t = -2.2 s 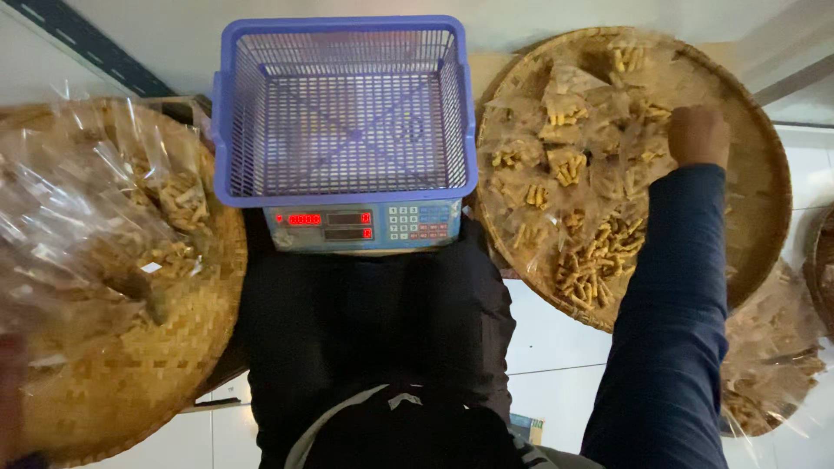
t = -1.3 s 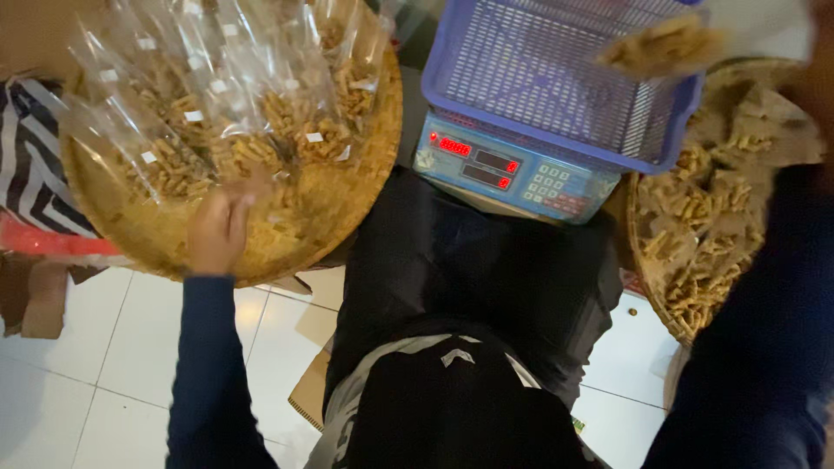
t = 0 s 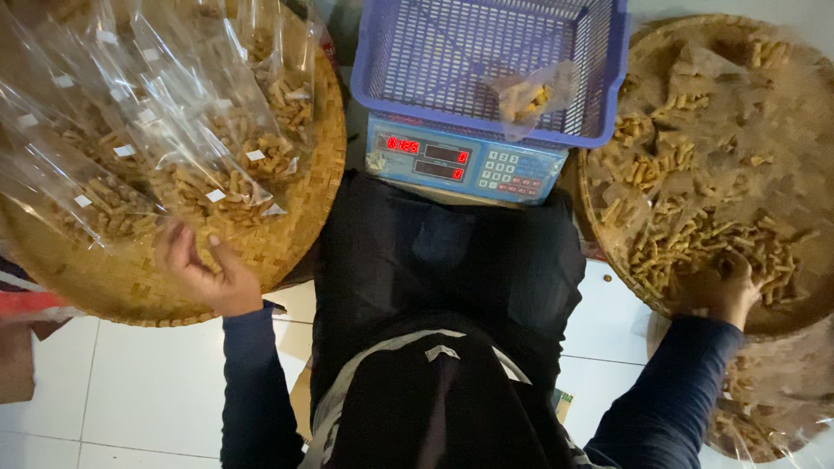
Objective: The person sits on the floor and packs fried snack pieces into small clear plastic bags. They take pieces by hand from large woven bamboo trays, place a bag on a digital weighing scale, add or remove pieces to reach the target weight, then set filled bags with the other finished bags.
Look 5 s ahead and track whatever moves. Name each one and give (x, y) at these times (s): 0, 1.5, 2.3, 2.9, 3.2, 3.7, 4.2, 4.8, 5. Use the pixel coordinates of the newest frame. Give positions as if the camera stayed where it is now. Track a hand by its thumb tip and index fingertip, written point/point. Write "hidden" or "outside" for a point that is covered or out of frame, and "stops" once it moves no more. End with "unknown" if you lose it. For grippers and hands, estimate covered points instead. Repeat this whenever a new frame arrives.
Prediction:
clear plastic bag of snack sticks: (530, 99) (528, 89) (552, 88) (566, 112) (566, 112) (566, 112) (579, 58) (246, 178) (253, 181)
left hand: (212, 238)/(187, 229) (511, 93)/(521, 73) (515, 54)/(549, 57) (484, 49)/(491, 49) (229, 121)/(233, 80) (408, 126)/(396, 89) (576, 30)/outside (220, 150)/(214, 155) (213, 137)/(206, 136)
right hand: (710, 257)/(727, 241) (633, 166)/(629, 144) (589, 105)/(591, 80) (684, 162)/(687, 136) (710, 243)/(708, 250) (677, 248)/(685, 238) (607, 238)/(609, 234) (684, 257)/(685, 255) (727, 232)/(729, 225)

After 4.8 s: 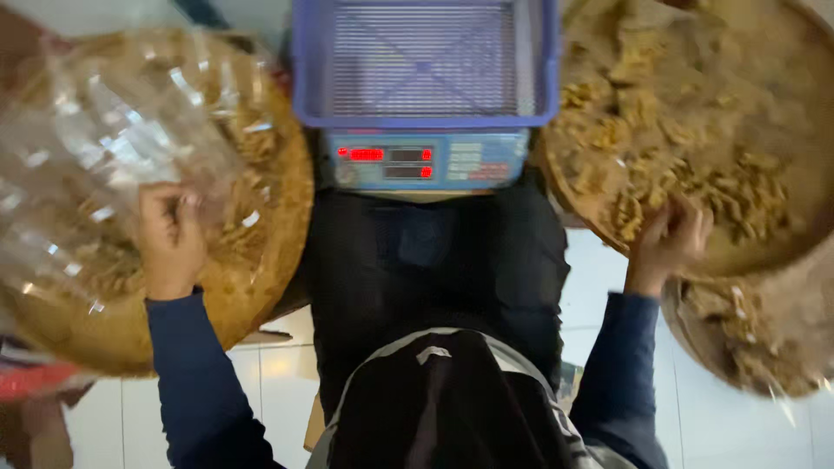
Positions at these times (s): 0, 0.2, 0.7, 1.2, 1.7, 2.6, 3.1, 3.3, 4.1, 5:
clear plastic bag of snack sticks: outside outside outside outside outside (467, 80) (467, 80) (467, 80) (464, 80) (482, 112)
left hand: (191, 189)/(186, 194) (186, 178)/(179, 178) (147, 228)/(116, 216) (171, 284)/(145, 277) (211, 232)/(195, 220) (266, 248)/(251, 241) (270, 245)/(253, 238) (285, 225)/(269, 214) (450, 166)/(451, 153) (457, 114)/(451, 91)
right hand: (669, 204)/(669, 201) (707, 170)/(708, 162) (783, 39)/(781, 9) outside outside (518, 115)/(525, 104) (700, 203)/(738, 175) (650, 200)/(669, 176) (494, 116)/(473, 92) (569, 145)/(558, 119)

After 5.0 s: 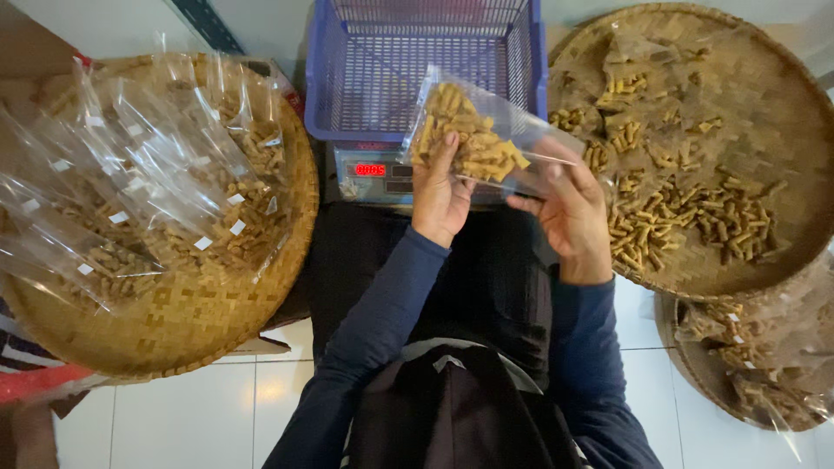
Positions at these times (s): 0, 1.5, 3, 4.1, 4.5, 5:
clear plastic bag of snack sticks: (477, 137) (465, 118) (425, 105) (414, 80) (264, 64) (73, 239)
left hand: (452, 137)/(449, 116) (438, 118)/(446, 101) (248, 138)/(278, 120) (397, 27)/(387, 34) (182, 43)/(189, 64) (58, 243)/(46, 216)
right hand: (555, 168)/(545, 144) (519, 158)/(515, 126) (694, 237)/(696, 231) (555, 238)/(556, 230) (487, 144)/(485, 136) (382, 120)/(365, 111)

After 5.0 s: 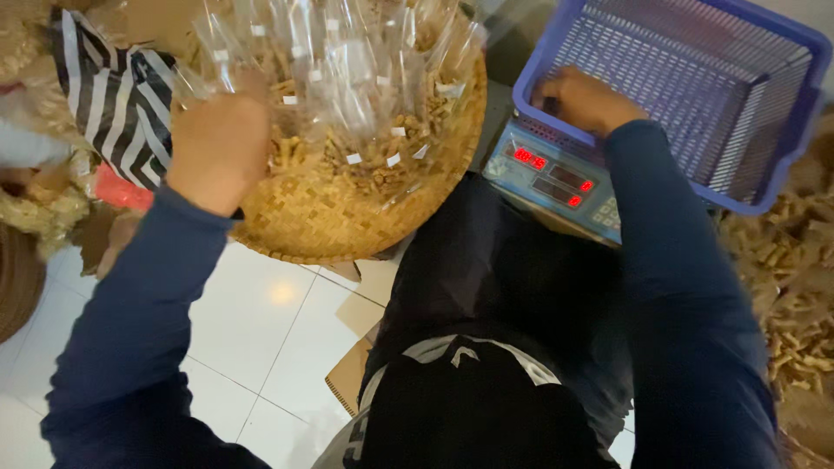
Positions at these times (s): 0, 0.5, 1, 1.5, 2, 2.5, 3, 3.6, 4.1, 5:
clear plastic bag of snack sticks: (265, 124) (337, 151) (283, 151) (294, 163) stops
clear plastic bag of snack sticks: hidden hidden hidden hidden outside outside outside (682, 134) (676, 150) (673, 152)
fried snack stick: (549, 104) (397, 114) hidden hidden hidden hidden hidden hidden hidden hidden
left hand: (249, 119)/(250, 92) (322, 127)/(318, 124) (247, 129)/(250, 127) (241, 142)/(237, 147) unknown
right hand: (552, 123)/(539, 107) (420, 138)/(418, 110) (566, 190)/(562, 183) outside outside outside outside (719, 155)/(722, 155) (704, 208)/(696, 179) (749, 343)/(771, 337)

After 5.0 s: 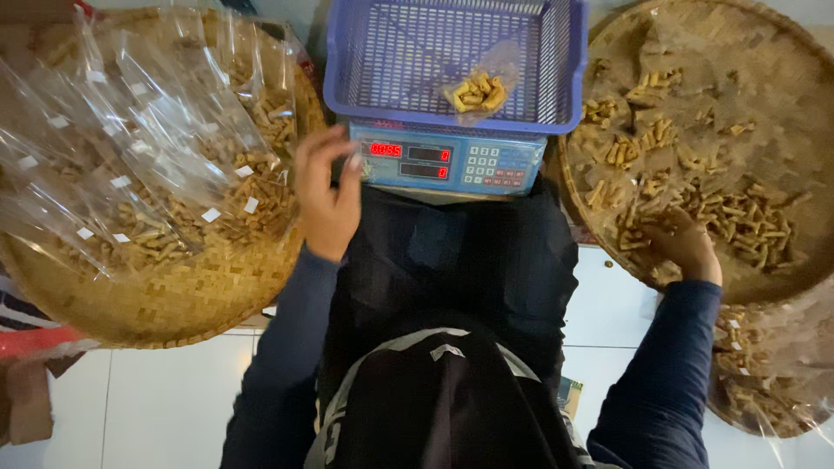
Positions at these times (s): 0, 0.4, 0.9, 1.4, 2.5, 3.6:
clear plastic bag of snack sticks: (480, 90) (478, 88) (494, 85) (496, 80) (473, 90) (473, 90)
left hand: (356, 161)/(350, 149) (474, 69)/(459, 49) (475, 55)/(469, 50) (482, 56)/(478, 48) (374, 230)/(375, 223) (343, 247)/(342, 240)
right hand: (641, 224)/(656, 212) (659, 222)/(663, 219) (534, 73)/(540, 54) (495, 80)/(497, 47) (662, 220)/(674, 222) (724, 193)/(736, 186)

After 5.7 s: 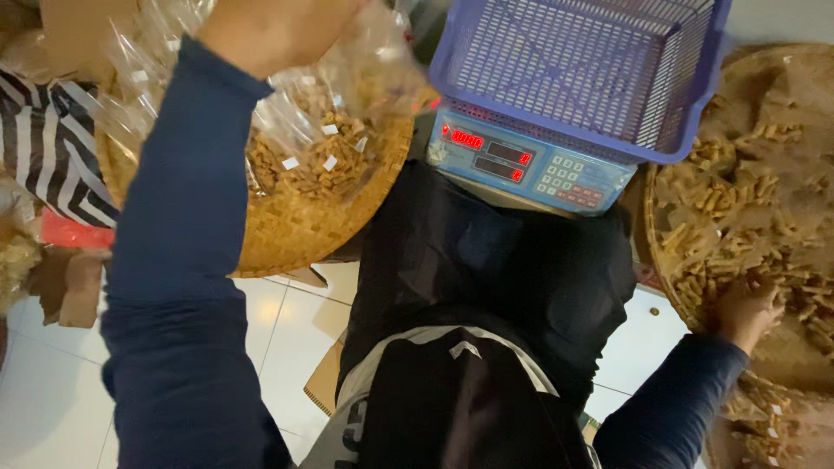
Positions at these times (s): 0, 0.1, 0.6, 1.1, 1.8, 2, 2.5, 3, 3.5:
clear plastic bag of snack sticks: hidden (353, 84) (297, 119) (280, 121) (280, 129) stops
clear plastic bag of snack sticks: hidden hidden hidden hidden outside outside outside (738, 61) (588, 108)
right hand: (732, 269)/(759, 261) (722, 271)/(753, 263) (744, 271)/(761, 263) (753, 287)/(783, 285) outside outside outside outside (628, 104)/(623, 92)

